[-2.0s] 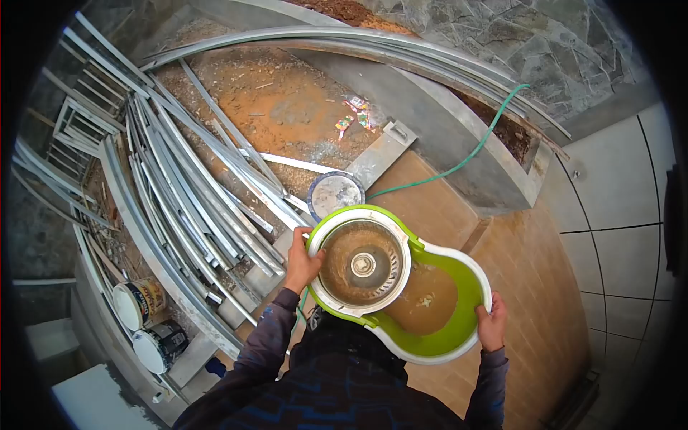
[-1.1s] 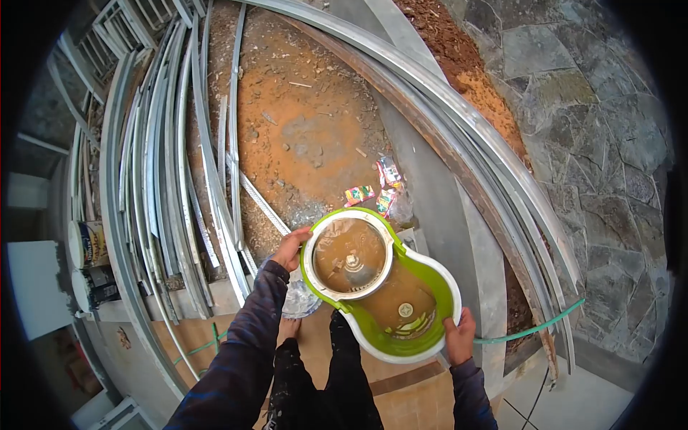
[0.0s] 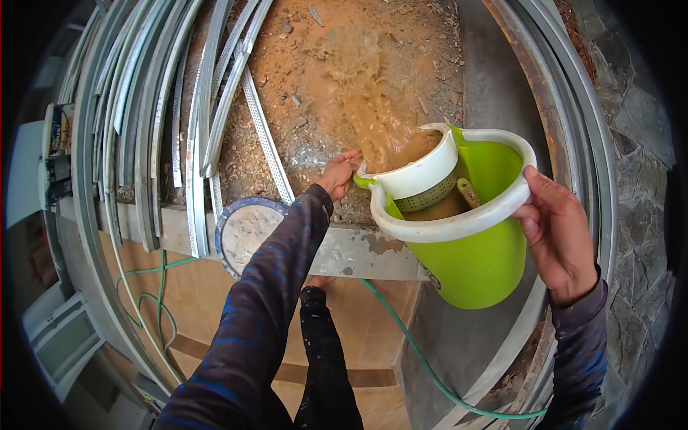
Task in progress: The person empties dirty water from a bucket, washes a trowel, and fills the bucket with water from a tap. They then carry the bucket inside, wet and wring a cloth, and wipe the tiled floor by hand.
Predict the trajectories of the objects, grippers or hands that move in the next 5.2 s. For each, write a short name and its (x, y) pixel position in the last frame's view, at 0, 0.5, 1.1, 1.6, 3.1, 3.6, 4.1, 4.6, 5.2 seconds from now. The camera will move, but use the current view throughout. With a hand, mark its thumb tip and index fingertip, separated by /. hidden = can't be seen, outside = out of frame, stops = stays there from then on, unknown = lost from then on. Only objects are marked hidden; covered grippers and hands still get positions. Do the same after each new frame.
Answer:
green spin mop bucket: (454, 210) (444, 172) (410, 119) (397, 99) (420, 234) (391, 221) (382, 240) (398, 253) (445, 333)
metal trowel with green-tipped handle: (469, 193) (469, 193) (469, 193) (469, 193) (469, 193) (469, 193) (434, 236) (396, 277) (233, 406)
left hand: (358, 166)/(359, 154) (383, 161)/(383, 148) (390, 170)/(385, 154) (390, 167)/(386, 149) (372, 189)/(373, 184) (337, 167)/(336, 160) (397, 199)/(411, 210) (395, 287)/(402, 282) (186, 347)/(177, 353)
right hand: (535, 168)/(522, 178) (450, 105)/(440, 114) (312, 121)/(322, 111) (273, 116)/(284, 104) (486, 295)/(508, 267) (476, 292)/(494, 275) (425, 324)/(451, 312) (435, 317)/(455, 306) (468, 400)/(476, 398)

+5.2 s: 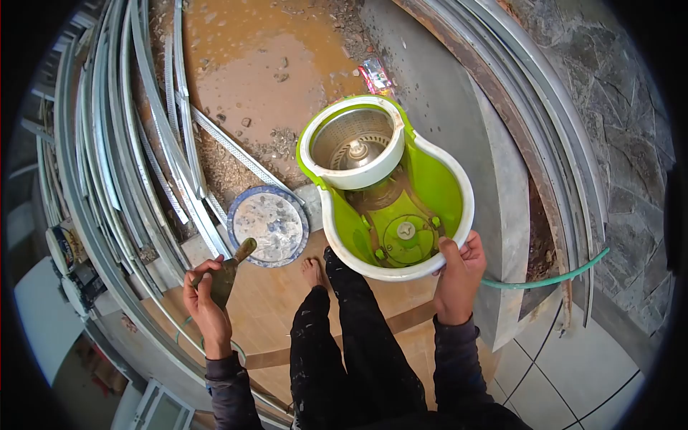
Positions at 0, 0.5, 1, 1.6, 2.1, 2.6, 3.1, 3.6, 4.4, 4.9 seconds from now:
green spin mop bucket: (387, 189) (462, 415) (496, 427) (511, 346) (509, 342) (508, 342) (503, 334) stops
metal trowel with green-tipped handle: (229, 273) (377, 416) (523, 424) (549, 355) (542, 359) (543, 355) (521, 360) (505, 350) (518, 331) (529, 334)
blue metal tap handle: hidden (559, 333) (559, 333) (559, 333) (555, 341) (551, 348) stops
left hand: (210, 277)/(204, 284) (345, 405)/(349, 401) (524, 413)/(519, 409) (553, 352)/(551, 348) (550, 359)/(545, 354) (552, 355)/(547, 352) (532, 350)/(529, 352) (515, 336)/(514, 338) (528, 326)/(527, 323) (529, 336)/(531, 330)
right hand: (445, 239)/(454, 236) outside outside (497, 362)/(496, 363) (491, 357)/(490, 359) (489, 358)/(489, 359) (482, 351)/(482, 352) (484, 356)/(481, 357) (522, 326)/(522, 323) (526, 326)/(527, 325)

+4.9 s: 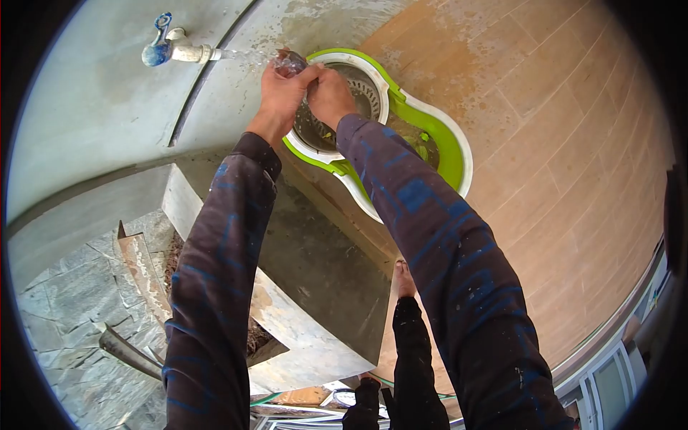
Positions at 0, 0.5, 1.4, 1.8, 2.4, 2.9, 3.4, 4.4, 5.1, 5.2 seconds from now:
green spin mop bucket: (378, 134) (378, 134) (373, 139) (373, 139) (366, 135) (367, 135) (366, 135) (417, 185) outside outside
metal trowel with green-tipped handle: (301, 81) (375, 129) (479, 174) (473, 177) (458, 173) (458, 171) (459, 167) (498, 259) outside outside
blue metal tap handle: (162, 26) (162, 26) (162, 26) (182, 19) (182, 23) (184, 24) (185, 24) (169, 47) stops
left hand: (313, 60)/(299, 56) (364, 135)/(357, 108) (188, 11)/outside (194, 15)/(194, 9) (187, 13)/(192, 8) (189, 12)/(190, 5) (189, 15)/(193, 8) (182, 87)/(176, 80) outside outside
right hand: (307, 85)/(305, 77) (383, 156)/(389, 142) (452, 190)/(460, 186) (447, 191)/(453, 183) (433, 197)/(434, 184) (433, 195)/(434, 181) (433, 194)/(434, 181) (461, 283)/(462, 266) outside outside

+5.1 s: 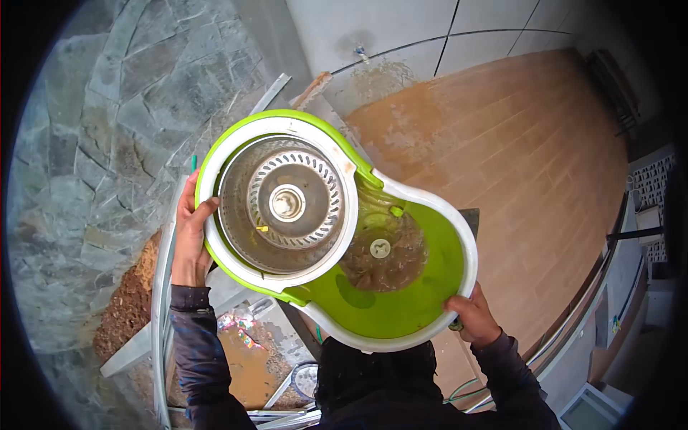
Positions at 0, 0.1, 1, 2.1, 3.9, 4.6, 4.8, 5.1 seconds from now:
green spin mop bucket: (335, 231) (271, 267) (218, 370) (255, 419) (221, 426) (237, 416) (224, 426) outside
metal trowel with green-tipped handle: (470, 231) (405, 257) (265, 363) (219, 367) (246, 398) (233, 361) (245, 371) (266, 384)
left hand: (219, 203)/(211, 167) (146, 259)/(137, 219) (139, 401)/(128, 383) outside (202, 403)/(191, 405) outside outside outside
right hand: (448, 303)/(442, 276) (389, 341)/(378, 313) (289, 410)/(277, 395) (241, 392)/(240, 383) (248, 404)/(249, 407) (238, 371)/(240, 369) (250, 380)/(252, 379) (272, 393)/(273, 393)

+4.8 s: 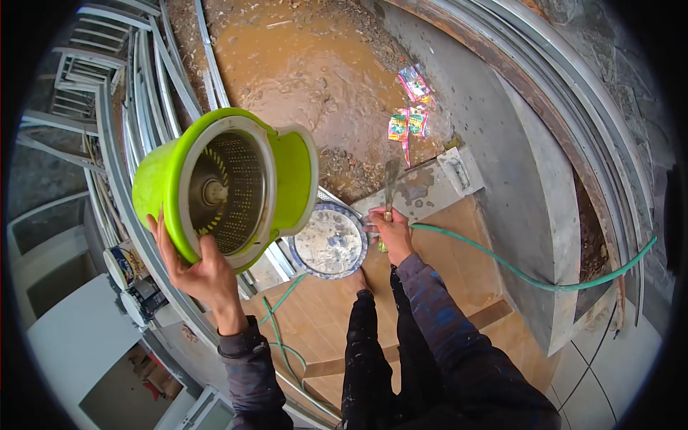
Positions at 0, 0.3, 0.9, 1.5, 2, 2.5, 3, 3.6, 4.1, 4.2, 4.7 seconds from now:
green spin mop bucket: (226, 190) (128, 145) (295, 134) (484, 383) (526, 370) (561, 320) (566, 319) (560, 323) stops
metal trowel with green-tipped handle: (389, 199) (368, 246) (438, 326) (469, 428) (516, 407) (558, 356) (562, 351) (466, 414) (404, 413) (392, 390) (314, 403)
left hand: (199, 238)/(174, 212) (150, 215)/(135, 208) (193, 217)/(154, 178) (469, 411)/(475, 397) (512, 392)/(512, 385) (548, 347)/(547, 341) (599, 350)/(602, 337) (625, 341)/(619, 332) (571, 395)/(568, 390) (554, 389)/(548, 387) outside
right hand: (372, 215)/(372, 212) (354, 263)/(353, 261) (416, 340)/(414, 336) (468, 423)/(462, 425) (516, 400)/(515, 403) (554, 353)/(555, 353) (559, 350)/(556, 354) (474, 411)/(467, 412) (417, 414)/(410, 405) (404, 392)/(398, 381) (327, 402)/(334, 400)

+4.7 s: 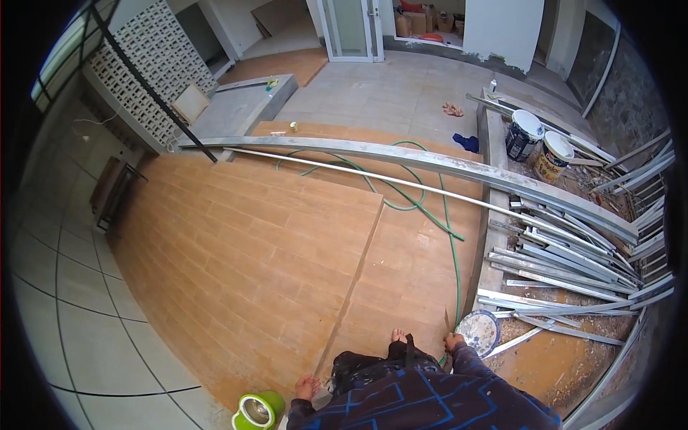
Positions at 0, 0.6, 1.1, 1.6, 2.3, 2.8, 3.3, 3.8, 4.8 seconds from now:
metal trowel with green-tipped handle: (447, 325) (459, 345) (463, 335) (459, 340) (458, 348) stops
left hand: (312, 378)/(311, 375) (326, 384)/(327, 381) (334, 384)/(334, 380) (337, 384)/(336, 379) (334, 380)/(333, 375) (336, 385)/(336, 379) (336, 386)/(336, 382) stops
right hand: (445, 336)/(444, 341) (454, 353)/(453, 356) (460, 343)/(457, 347) (459, 344)/(457, 348) (454, 353)/(455, 355) (455, 352)/(454, 354) (455, 354)/(453, 357) (459, 351)/(457, 355) (458, 357)/(457, 361)

